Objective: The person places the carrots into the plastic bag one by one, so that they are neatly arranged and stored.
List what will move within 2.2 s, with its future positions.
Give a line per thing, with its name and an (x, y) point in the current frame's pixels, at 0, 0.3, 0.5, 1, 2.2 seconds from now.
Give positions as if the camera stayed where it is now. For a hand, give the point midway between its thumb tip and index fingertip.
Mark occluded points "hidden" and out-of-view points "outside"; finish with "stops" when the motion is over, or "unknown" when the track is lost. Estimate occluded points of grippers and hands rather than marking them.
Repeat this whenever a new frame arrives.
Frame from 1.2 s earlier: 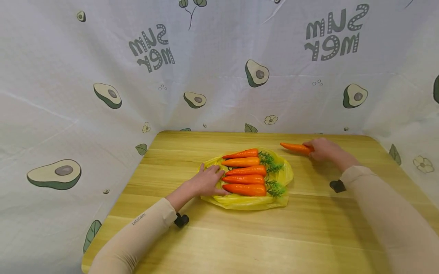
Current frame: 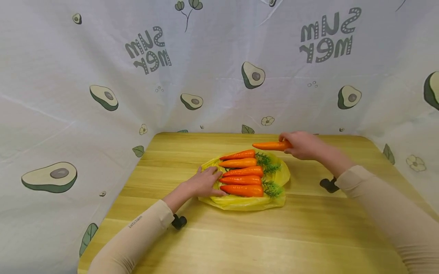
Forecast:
orange carrot: (272, 146) (261, 148) (255, 152) (244, 162) (237, 166)
right hand: (291, 148) (280, 150) (274, 153) (261, 161) (250, 167)

